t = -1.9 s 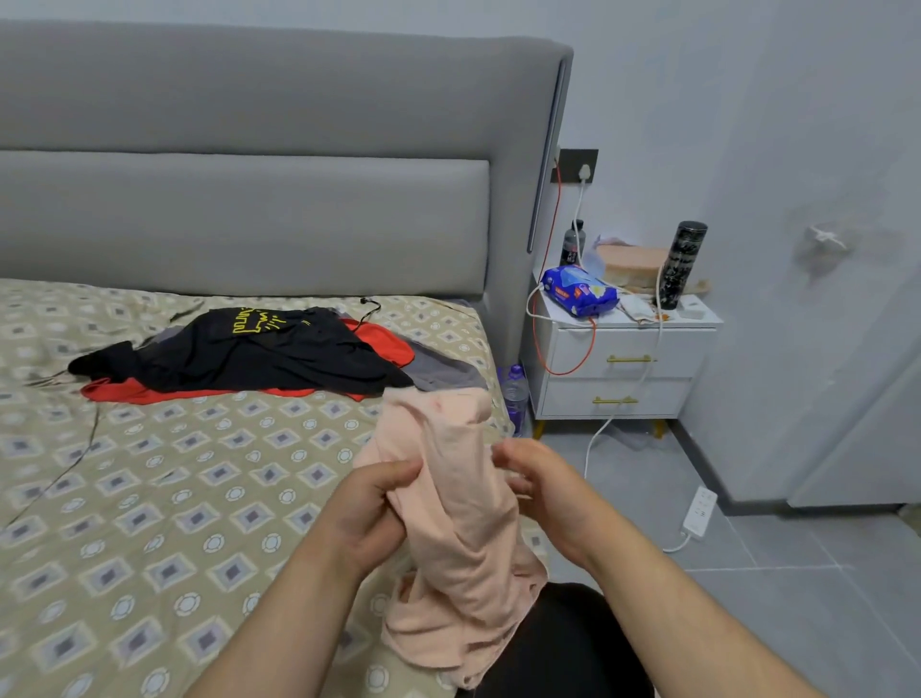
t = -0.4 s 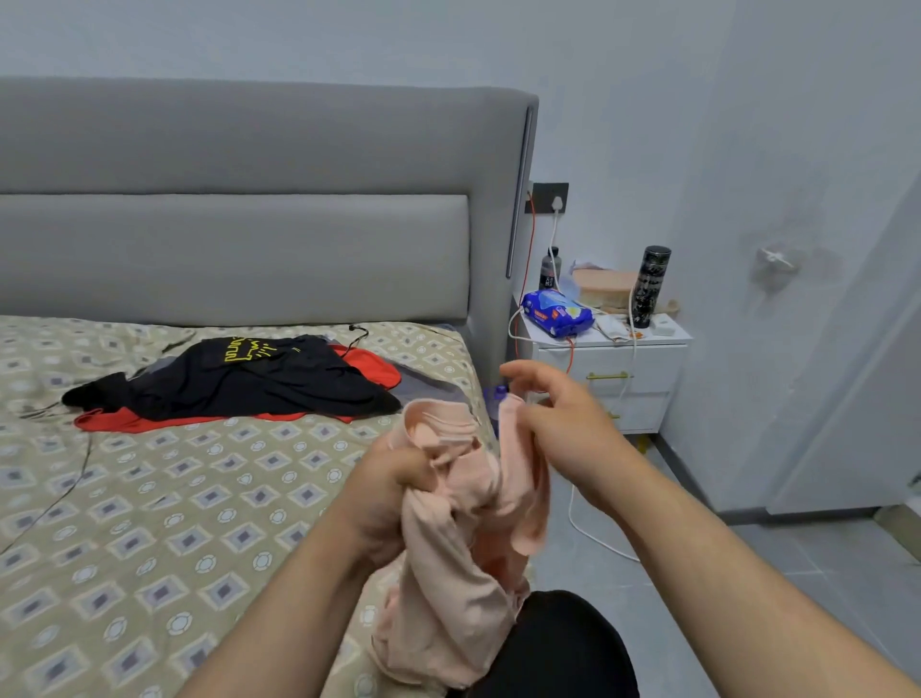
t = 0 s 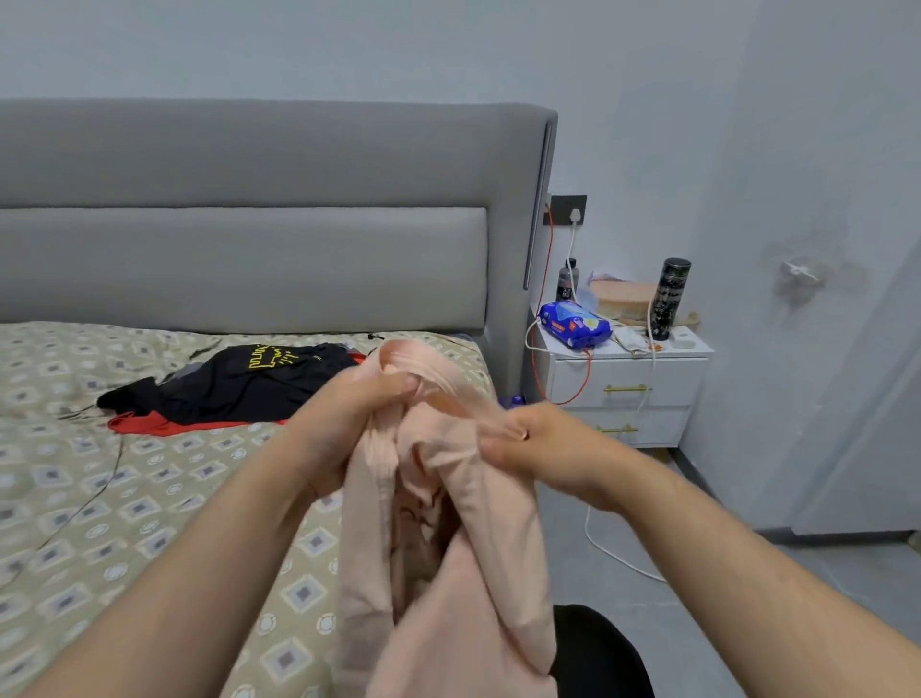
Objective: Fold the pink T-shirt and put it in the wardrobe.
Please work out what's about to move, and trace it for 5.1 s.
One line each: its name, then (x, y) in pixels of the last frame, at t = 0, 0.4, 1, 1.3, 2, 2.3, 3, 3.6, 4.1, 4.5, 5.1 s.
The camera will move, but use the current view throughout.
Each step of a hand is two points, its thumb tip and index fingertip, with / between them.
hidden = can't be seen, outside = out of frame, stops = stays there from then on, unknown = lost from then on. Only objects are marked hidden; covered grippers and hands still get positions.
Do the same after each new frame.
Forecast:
pink T-shirt: (446, 554) (438, 505) (458, 508) (426, 475) (345, 304) (270, 132) outside (126, 8) (346, 544) (365, 538) (384, 556)
left hand: (419, 403)/(442, 384) (342, 337)/(359, 344) (329, 323)/(322, 341) (256, 229)/(251, 257) outside outside unknown
right hand: (477, 454)/(508, 463) (533, 306)/(530, 340) (572, 279)/(580, 316) (574, 231)/(599, 256) outside outside unknown

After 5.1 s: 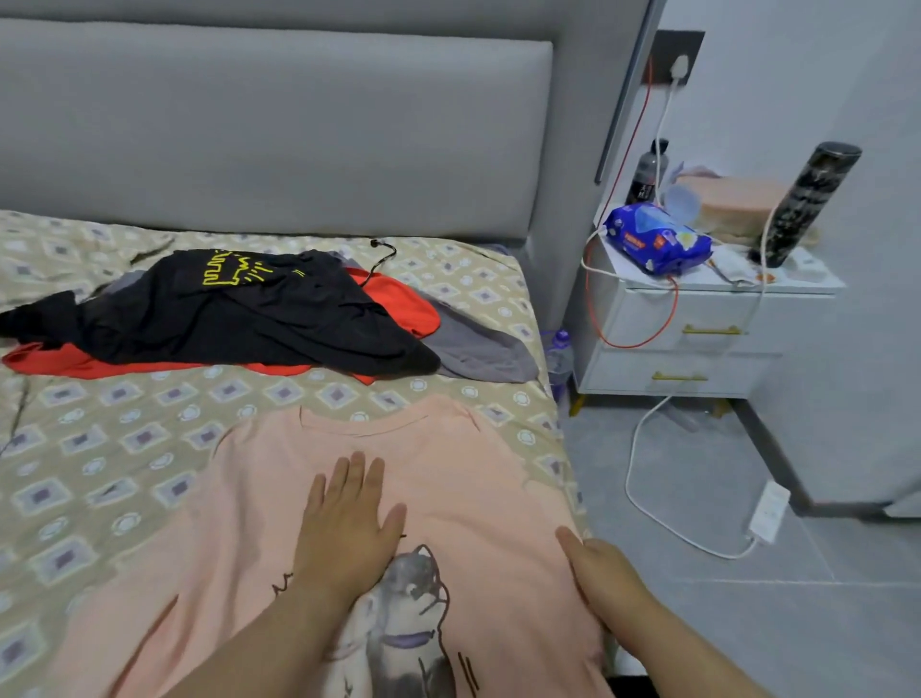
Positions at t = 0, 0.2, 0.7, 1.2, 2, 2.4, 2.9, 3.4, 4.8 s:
pink T-shirt: (396, 583) (407, 579) (412, 595) (385, 589) (359, 671) outside (350, 674) (350, 676) outside
left hand: (394, 504)/(375, 454) (397, 504)/(376, 456) (402, 507)/(375, 454) (562, 518)/(535, 456) (219, 639)/(203, 613) (116, 633)/(71, 663) (31, 580)/outside (156, 448)/(155, 459) outside
right hand: (558, 532)/(559, 561) (568, 531)/(591, 561) (650, 516)/(641, 520) (598, 570)/(582, 564) outside/(428, 635) outside/(419, 655) (422, 693)/(417, 640) (416, 667)/(417, 588) (419, 666)/(421, 592)

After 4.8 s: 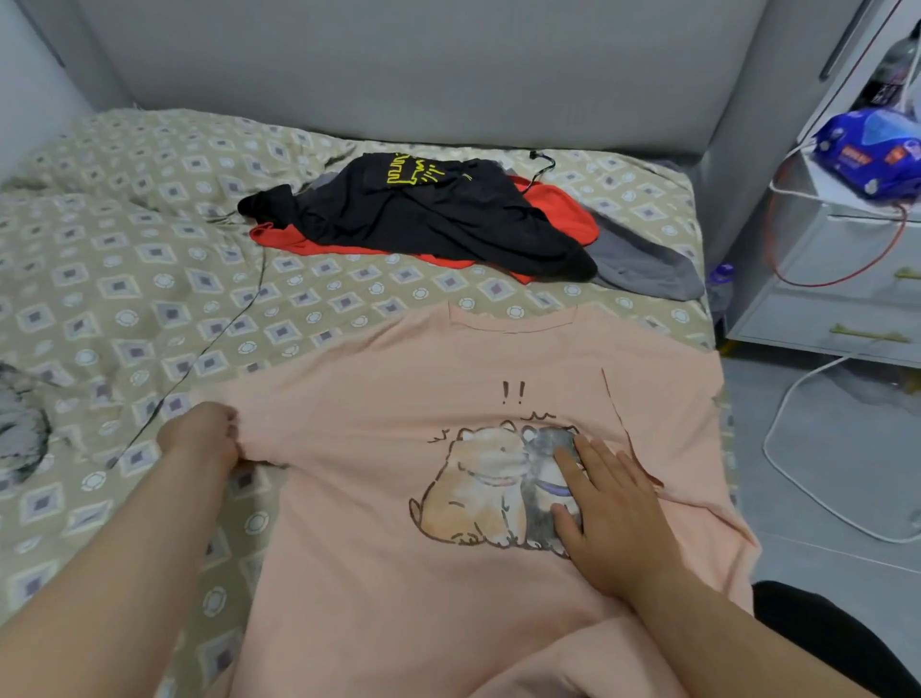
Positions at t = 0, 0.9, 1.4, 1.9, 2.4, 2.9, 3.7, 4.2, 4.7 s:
pink T-shirt: (489, 518) (491, 515) (495, 519) (495, 512) (492, 497) (504, 505) (497, 414) (500, 457) (483, 519)
left hand: (233, 413)/(225, 411) (352, 386)/(320, 354) (292, 480)/(291, 474) (337, 403)/(332, 420) (356, 291)/(351, 299) (433, 380)/(414, 371) (398, 258)/(374, 226) (417, 497)/(397, 445) (295, 637)/(242, 613)
right hand: (560, 509)/(562, 460) (561, 509)/(563, 461) (562, 508)/(562, 460) (560, 509)/(561, 461) (559, 507)/(559, 456) (572, 478)/(570, 448) (688, 295)/(718, 273) (616, 511)/(632, 456) outside/(670, 635)

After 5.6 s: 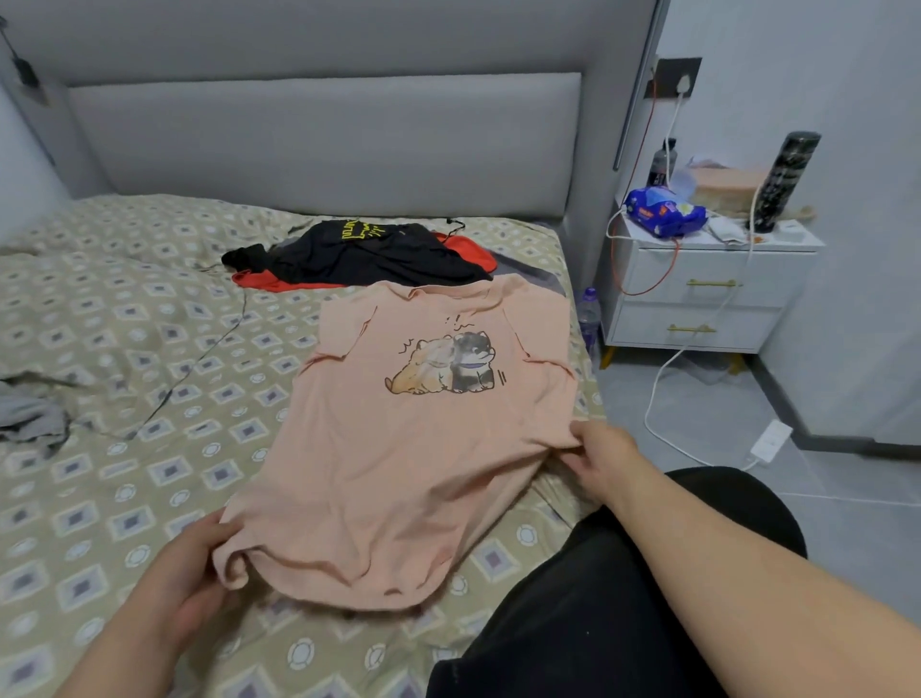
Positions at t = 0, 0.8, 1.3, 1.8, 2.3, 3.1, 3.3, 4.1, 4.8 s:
pink T-shirt: (417, 432) (425, 424) (428, 435) (435, 400) (435, 397) (447, 369) (437, 354) (445, 328) (435, 320)
left hand: (246, 534)/(259, 511) (252, 523)/(262, 499) (240, 486)/(254, 473) (241, 479)/(238, 429) (258, 410)/(267, 448) (306, 327)/(306, 329) (306, 282)/(300, 296) (327, 366)/(323, 373) (256, 195)/(258, 189)
right hand: (562, 425)/(566, 416) (565, 445)/(566, 452) (564, 454)/(555, 446) (609, 435)/(601, 396) (591, 414)/(604, 442) (566, 338)/(565, 346) (569, 293)/(574, 299) (565, 376)/(564, 377) (619, 185)/(611, 187)

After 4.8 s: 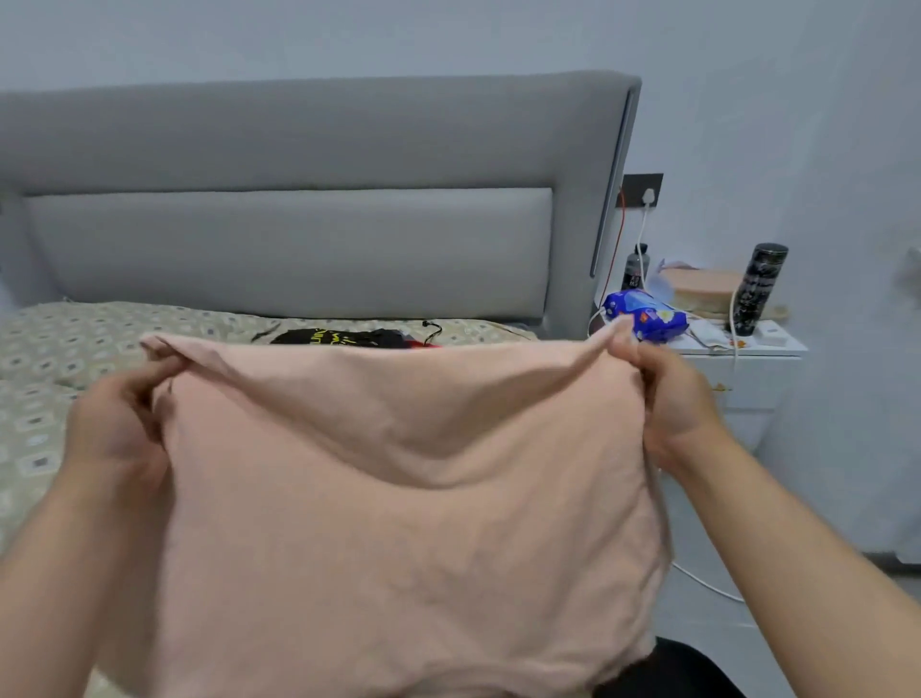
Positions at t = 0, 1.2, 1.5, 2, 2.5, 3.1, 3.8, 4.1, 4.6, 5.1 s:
pink T-shirt: (403, 518) (405, 556) (388, 557) (373, 550) (306, 570) (372, 597) (394, 686) (396, 684) outside (381, 622)
left hand: (184, 363)/(189, 354) (499, 518)/(491, 511) (594, 515)/(554, 492) (490, 499)/(497, 480) (240, 498)/(235, 502) (302, 650)/(292, 642) outside outside outside (270, 641)/(267, 633)
right hand: (613, 346)/(604, 346) (572, 569)/(563, 553) (557, 593)/(541, 550) (504, 590)/(495, 579) (386, 605)/(379, 590) (479, 631)/(476, 625) outside outside (521, 697)/(497, 665) (493, 571)/(494, 528)

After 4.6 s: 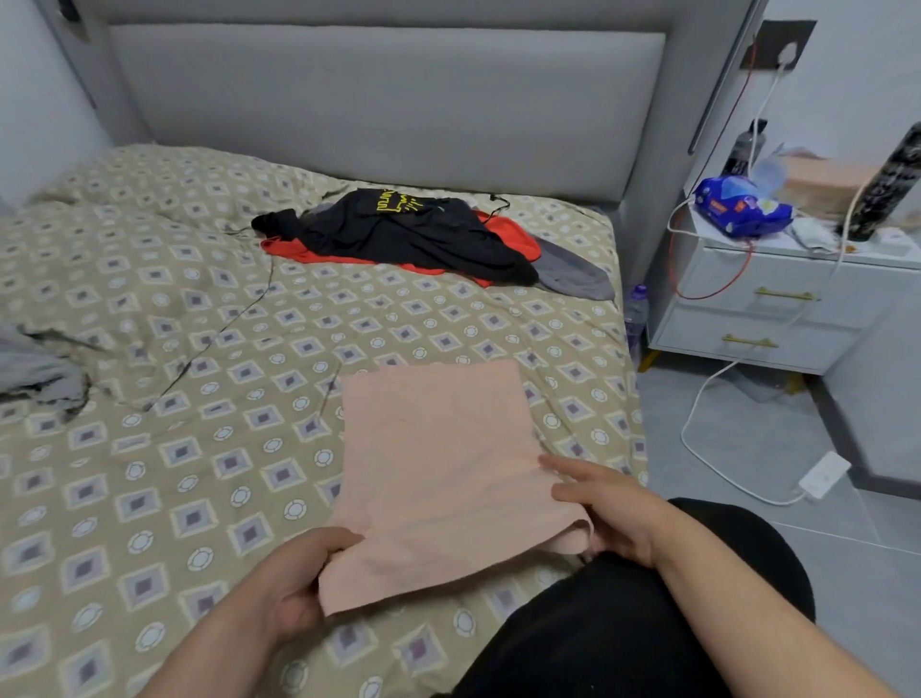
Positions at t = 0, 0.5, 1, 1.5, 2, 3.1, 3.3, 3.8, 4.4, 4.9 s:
pink T-shirt: (446, 482) (438, 424) (435, 422) (430, 416) (439, 420) (461, 416) (523, 374) outside hidden hidden
left hand: (368, 559)/(384, 548) (349, 418)/(344, 417) (377, 434)/(359, 417) (475, 401)/(461, 369) (404, 420)/(377, 405) (401, 404)/(402, 403) (457, 361)/(458, 343) outside unknown
right hand: (551, 494)/(534, 470) (542, 398)/(545, 372) (514, 442)/(515, 415) (521, 440)/(515, 424) (521, 432)/(513, 424) (527, 412)/(523, 414) (590, 359)/(587, 360) outside unknown

